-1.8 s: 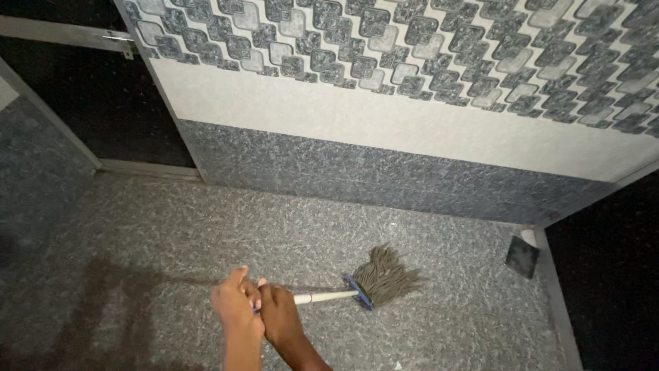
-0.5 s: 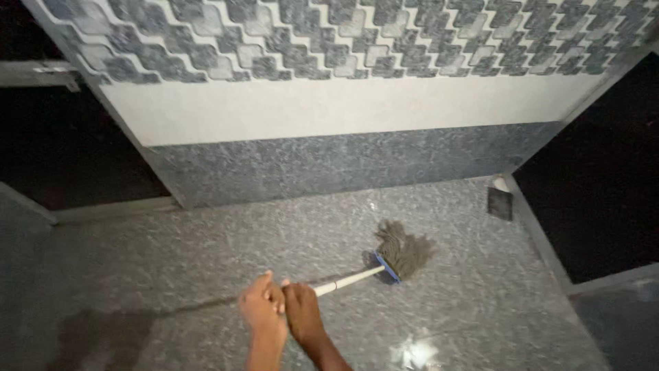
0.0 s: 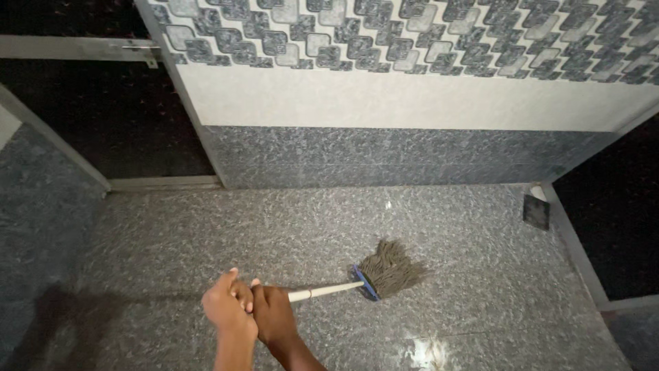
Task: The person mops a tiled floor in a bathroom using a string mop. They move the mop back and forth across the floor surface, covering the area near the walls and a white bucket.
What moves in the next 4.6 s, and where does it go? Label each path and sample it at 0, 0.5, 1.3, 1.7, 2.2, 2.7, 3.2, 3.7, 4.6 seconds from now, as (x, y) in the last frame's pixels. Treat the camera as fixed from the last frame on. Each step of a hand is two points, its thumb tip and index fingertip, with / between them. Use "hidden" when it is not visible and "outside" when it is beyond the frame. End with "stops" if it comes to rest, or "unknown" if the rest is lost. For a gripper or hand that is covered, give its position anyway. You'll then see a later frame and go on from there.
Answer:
string mop with white handle and blue head clamp: (364, 283) (396, 286) (481, 305) (434, 293) (392, 312) (445, 325) (493, 322) (483, 325) (456, 337)
left hand: (232, 271)/(229, 293) (259, 295)/(260, 317) (387, 294)/(389, 317) (314, 271)/(313, 290) (270, 290)/(273, 316) (335, 309)/(342, 339) (411, 321)/(421, 354) (392, 300)/(391, 331) (326, 292)/(325, 313)
right hand: (255, 283)/(252, 305) (283, 299)/(282, 324) (394, 316)/(393, 316) (329, 283)/(324, 299) (287, 296)/(280, 326) (344, 315)/(339, 332) (410, 323)/(400, 338) (397, 311)/(385, 326) (347, 307)/(340, 321)

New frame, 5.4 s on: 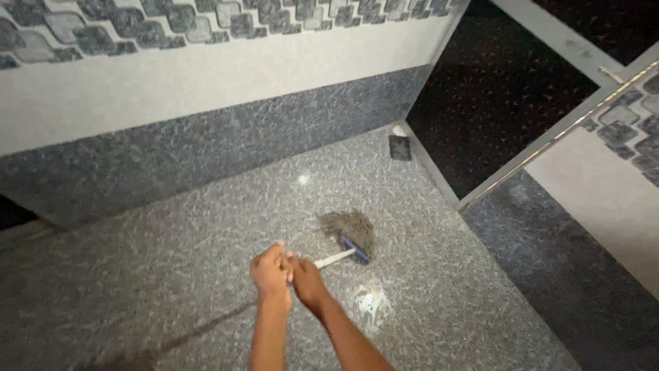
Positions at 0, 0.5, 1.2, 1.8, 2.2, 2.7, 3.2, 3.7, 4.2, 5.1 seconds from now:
string mop with white handle and blue head clamp: (354, 250) (290, 271) (280, 296) (365, 293) (393, 292) (339, 291) (284, 316) (350, 320) (425, 333) (343, 339)
left hand: (280, 244)/(279, 263) (169, 244)/(156, 266) (149, 270)/(142, 293) (251, 285)/(249, 311) (293, 288)/(288, 310) (223, 261)/(210, 284) (159, 268)/(148, 287) (216, 287)/(208, 308) (319, 303)/(315, 324) (221, 276)/(208, 301)
right hand: (290, 256)/(284, 275) (189, 258)/(186, 283) (170, 285)/(168, 308) (271, 296)/(269, 313) (308, 298)/(305, 316) (238, 278)/(232, 299) (162, 294)/(172, 298) (230, 311)/(235, 304) (333, 317)/(328, 340) (241, 296)/(233, 320)

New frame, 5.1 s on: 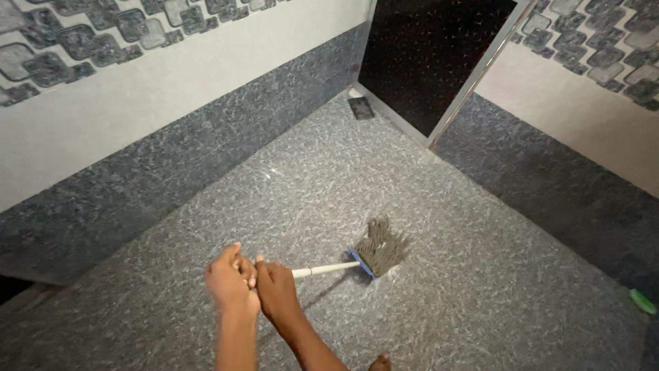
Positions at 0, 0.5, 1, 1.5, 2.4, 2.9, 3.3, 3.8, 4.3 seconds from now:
string mop with white handle and blue head clamp: (361, 264) (346, 277) (420, 262) (469, 251) (303, 207) (209, 240) (228, 223) (286, 165) (310, 150)
left hand: (235, 244)/(232, 267) (213, 271)/(214, 293) (294, 264)/(299, 285) (383, 250)/(386, 270) (182, 240)/(193, 264) (47, 340)/(65, 363) (70, 320)/(86, 336) (183, 221)/(198, 234) (253, 179)/(264, 189)
right hand: (258, 259)/(257, 284) (237, 279)/(239, 300) (316, 269)/(316, 295) (390, 265)/(384, 276) (215, 252)/(221, 267) (95, 325)/(108, 349) (114, 309)/(130, 324) (214, 220)/(220, 238) (271, 189)/(270, 202)

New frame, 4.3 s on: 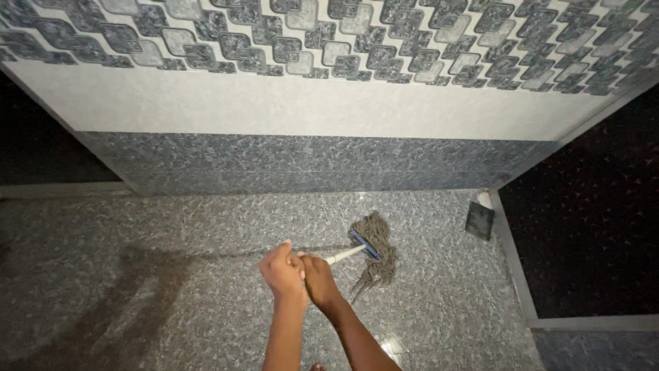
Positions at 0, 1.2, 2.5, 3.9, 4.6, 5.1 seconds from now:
string mop with white handle and blue head clamp: (364, 246) (243, 284) (404, 295) (354, 268) (458, 362) outside
left hand: (286, 243)/(288, 261) (102, 245)/(90, 270) (299, 264)/(296, 287) (279, 178)/(267, 188) (386, 261)/(375, 271) (424, 280)/(408, 289)
right hand: (304, 256)/(297, 266) (122, 275)/(133, 277) (305, 298)/(313, 283) (283, 202)/(278, 211) (372, 289)/(379, 286) (409, 300)/(404, 307)

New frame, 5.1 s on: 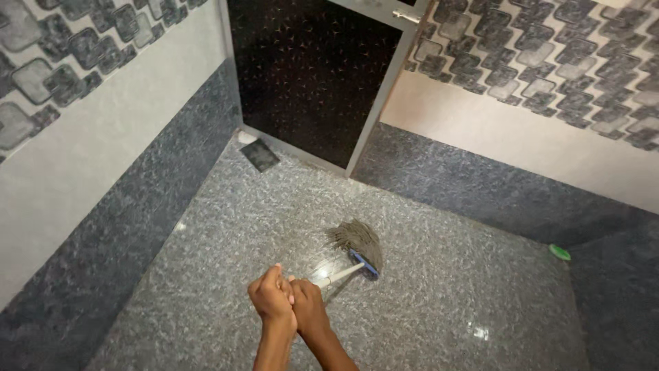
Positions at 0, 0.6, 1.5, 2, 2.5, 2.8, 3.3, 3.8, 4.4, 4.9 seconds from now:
string mop with white handle and blue head clamp: (364, 264) (271, 271) (332, 274) (413, 265) (410, 258) (370, 238) (341, 222) (382, 251) (463, 292) (440, 248)
left hand: (277, 266)/(276, 288) (157, 220)/(148, 240) (227, 226)/(221, 250) (325, 241)/(323, 261) (346, 217)/(337, 231) (311, 170)/(297, 180) (282, 150)/(271, 160) (311, 176)/(301, 185) (400, 237)/(395, 245) (400, 173)/(389, 178)
right hand: (288, 287)/(290, 294) (179, 244)/(177, 258) (244, 247)/(239, 262) (333, 261)/(329, 274) (349, 238)/(339, 249) (314, 194)/(302, 207) (287, 173)/(272, 188) (315, 196)/(305, 207) (397, 256)/(390, 261) (394, 197)/(381, 203)

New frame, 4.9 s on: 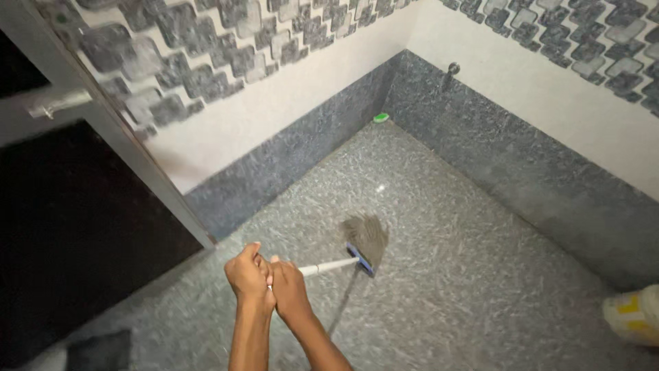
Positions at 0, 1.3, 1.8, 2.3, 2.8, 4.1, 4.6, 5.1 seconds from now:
string mop with white handle and blue head clamp: (360, 259) (405, 240) (432, 236) (381, 219) (359, 210) (486, 235) (456, 216) (446, 210)
left hand: (255, 244)/(253, 265) (318, 216)/(318, 232) (366, 211)/(363, 225) (302, 160)/(293, 171) (276, 159)/(272, 170) (416, 186)/(414, 194) (403, 138)/(395, 144) (396, 139)/(389, 147)
right hand: (276, 264)/(273, 281) (330, 234)/(326, 244) (371, 230)/(365, 244) (309, 185)/(300, 195) (289, 176)/(282, 192) (420, 205)/(410, 218) (394, 166)/(392, 171) (391, 162)/(389, 168)

